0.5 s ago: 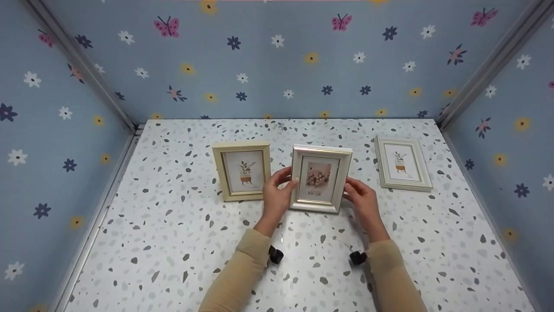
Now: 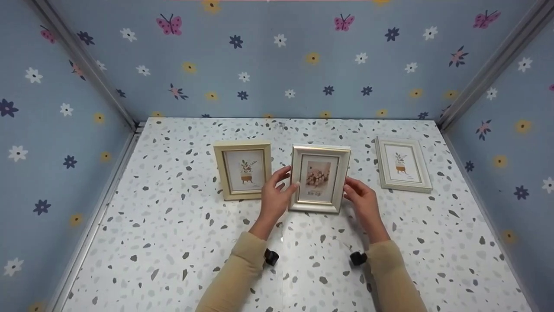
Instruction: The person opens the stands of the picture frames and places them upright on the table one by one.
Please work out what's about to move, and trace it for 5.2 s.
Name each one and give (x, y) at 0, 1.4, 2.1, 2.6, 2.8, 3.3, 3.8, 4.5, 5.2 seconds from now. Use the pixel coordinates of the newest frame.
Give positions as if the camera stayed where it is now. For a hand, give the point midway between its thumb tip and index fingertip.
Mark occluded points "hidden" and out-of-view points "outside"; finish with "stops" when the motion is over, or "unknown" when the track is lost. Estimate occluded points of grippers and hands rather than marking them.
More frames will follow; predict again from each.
pale green-white picture frame with plant print: (402, 163) (402, 163) (402, 163) (401, 163) (401, 163) (401, 163) (401, 163) (402, 162) (414, 154)
left hand: (288, 171) (361, 184) (369, 177) (373, 175) (373, 175) (385, 178) (382, 179) (376, 179) (374, 176)
right hand: (338, 177) (377, 184) (404, 180) (422, 174) (422, 174) (421, 176) (420, 179) (425, 181) (429, 177)

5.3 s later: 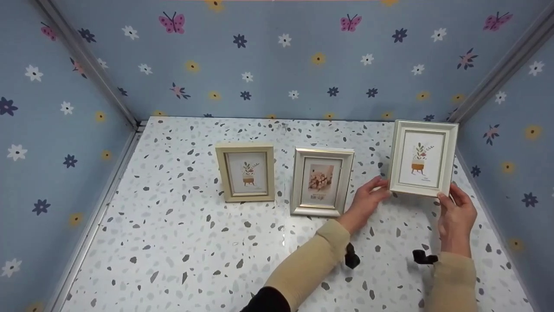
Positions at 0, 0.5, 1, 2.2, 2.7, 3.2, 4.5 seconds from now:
pale green-white picture frame with plant print: (422, 159) (430, 164) (428, 172) (430, 186) (434, 192) (433, 199) (407, 194)
left hand: (379, 180) (382, 182) (387, 189) (390, 202) (378, 186) (378, 185) (371, 177)
right hand: (436, 182) (438, 193) (433, 201) (438, 189) (444, 191) (444, 195) (422, 198)

